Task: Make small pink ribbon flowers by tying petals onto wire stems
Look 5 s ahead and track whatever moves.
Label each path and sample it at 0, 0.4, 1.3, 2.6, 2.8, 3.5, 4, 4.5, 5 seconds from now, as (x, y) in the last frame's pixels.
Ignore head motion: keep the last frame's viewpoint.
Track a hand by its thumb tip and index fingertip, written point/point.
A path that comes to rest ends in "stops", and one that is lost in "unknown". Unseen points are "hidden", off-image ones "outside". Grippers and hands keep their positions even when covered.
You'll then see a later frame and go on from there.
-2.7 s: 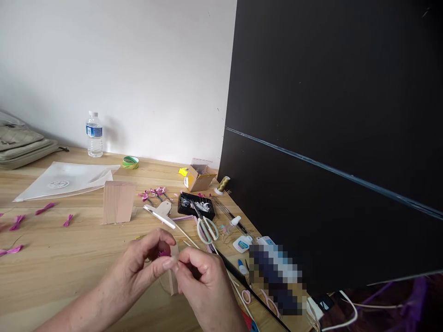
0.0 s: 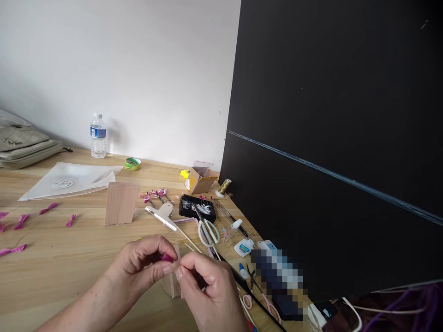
pink ribbon petal on wire stem: (168, 259) (173, 264) (176, 260) (174, 260) (174, 256) (169, 245) (175, 245) (179, 250) (181, 253)
left hand: (178, 262)/(172, 268) (176, 256)/(168, 257) (160, 238)/(160, 245) (176, 261)/(175, 267) (176, 259)/(174, 266) (177, 243)/(169, 252) (184, 244)/(174, 251) (189, 249)/(179, 252) (190, 249)/(180, 257)
right hand: (183, 269)/(183, 293) (184, 266)/(182, 288) (186, 265)/(188, 285) (188, 260)/(186, 284) (186, 257)/(182, 278) (194, 245)/(185, 249) (187, 249)/(176, 249) (191, 257)/(179, 251) (194, 252)/(185, 266)

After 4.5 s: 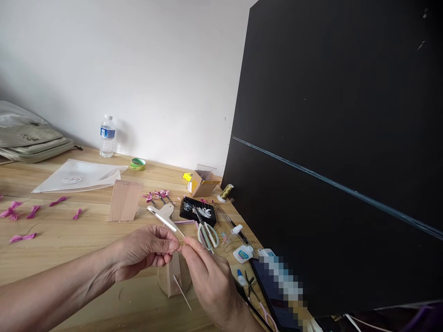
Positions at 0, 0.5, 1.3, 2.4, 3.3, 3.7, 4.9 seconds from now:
left hand: (187, 245)/(178, 248) (188, 246)/(178, 253) (170, 239)/(170, 253) (172, 244)/(172, 253) (180, 239)/(172, 247) (168, 241)/(175, 251) (170, 240)/(175, 254)
right hand: (189, 254)/(178, 248) (192, 250)/(183, 262) (188, 247)/(190, 253) (183, 242)/(180, 251) (185, 243)/(176, 254) (184, 240)/(182, 246) (185, 243)/(183, 252)

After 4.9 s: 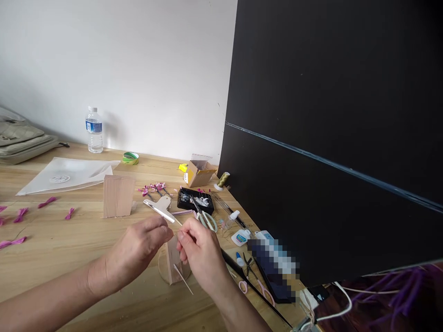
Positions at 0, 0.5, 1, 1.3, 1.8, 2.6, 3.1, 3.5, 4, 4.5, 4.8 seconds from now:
pink ribbon petal on wire stem: (174, 234) (167, 224) (169, 233) (173, 235) (167, 228) (168, 230) (170, 235) (171, 232) (168, 235) (170, 238) (165, 238)
left hand: (166, 232)/(172, 246) (170, 223)/(162, 230) (175, 229)/(166, 236) (164, 234)/(168, 246) (171, 224)/(164, 233) (162, 229)/(164, 241) (173, 233)/(165, 241) (159, 233)/(169, 243) (172, 233)/(163, 241) (156, 238)/(170, 243) (149, 225)/(154, 223)
right hand: (182, 234)/(179, 243) (214, 220)/(206, 225) (185, 235)/(174, 242) (183, 234)/(180, 242) (186, 241)/(176, 229) (187, 231)/(183, 235) (186, 238)/(175, 248) (186, 231)/(183, 238) (185, 241)/(172, 242) (182, 237)/(181, 246) (190, 231)/(185, 247)

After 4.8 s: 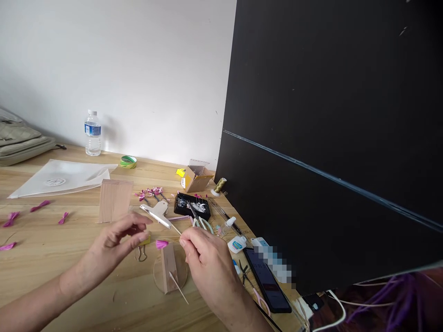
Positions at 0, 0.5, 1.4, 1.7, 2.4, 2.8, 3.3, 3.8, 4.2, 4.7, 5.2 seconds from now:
pink ribbon petal on wire stem: (162, 244) (170, 244) (159, 226) (162, 225) (167, 234) (163, 230) (163, 234) (169, 236) (163, 234) (167, 238) (163, 230)
left hand: (146, 231)/(151, 229) (174, 247)/(174, 250) (163, 222)/(154, 232) (165, 224)/(155, 235) (170, 231)/(162, 244) (165, 227)/(155, 241) (166, 231)/(155, 241) (168, 236)/(161, 248) (167, 232)/(158, 241) (172, 237)/(160, 247) (165, 227)/(158, 239)
right hand: (188, 238)/(182, 254) (182, 238)/(174, 255) (207, 221)/(199, 220) (177, 234)/(160, 225) (180, 232)/(171, 245) (196, 221)/(188, 229) (176, 235)/(163, 236) (184, 235)/(174, 246) (189, 235)/(177, 227) (179, 238)/(170, 249) (198, 222)/(189, 224)

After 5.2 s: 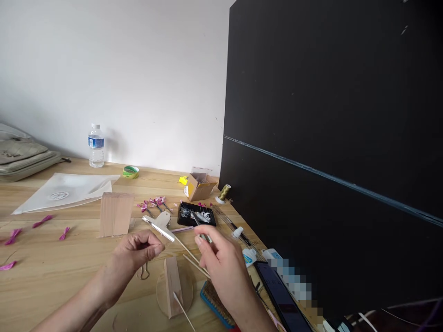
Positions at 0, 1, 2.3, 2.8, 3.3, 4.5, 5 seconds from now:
pink ribbon petal on wire stem: (163, 247) (166, 250) (160, 253) (148, 246) (152, 246) (163, 233) (147, 250)
left hand: (166, 245)/(158, 258) (167, 251)/(160, 265) (159, 240)/(166, 233) unknown
right hand: (201, 238)/(191, 240) (197, 245)/(188, 251) (187, 247)/(180, 259) (181, 240)/(173, 248) (183, 236)/(178, 250) (190, 224)/(183, 233) (179, 243)/(162, 236)

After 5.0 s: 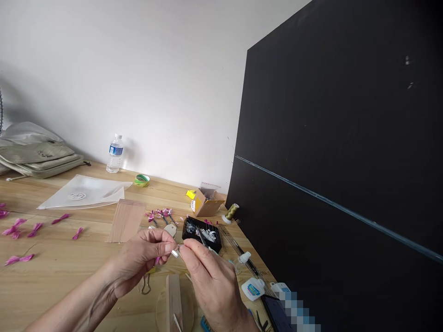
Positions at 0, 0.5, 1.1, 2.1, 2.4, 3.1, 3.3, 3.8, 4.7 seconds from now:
pink ribbon petal on wire stem: (160, 260) (163, 268) (181, 254) (181, 258) (171, 263) (181, 259) (180, 257) stops
left hand: (182, 246)/(173, 251) (186, 257)/(176, 262) (183, 251)/(177, 266) (182, 254)/(182, 268) (184, 250)/(175, 258) (185, 257)/(185, 271) (183, 255)/(183, 265) (183, 255)/(183, 265) (187, 257)/(185, 260)
right hand: (190, 257)/(174, 247) (192, 262)/(179, 259) (201, 252)/(196, 261) (199, 255)/(195, 267) (206, 266)/(195, 253) (197, 260)/(193, 275) (199, 258)/(191, 272) (201, 256)/(195, 269) (193, 255)/(186, 265)

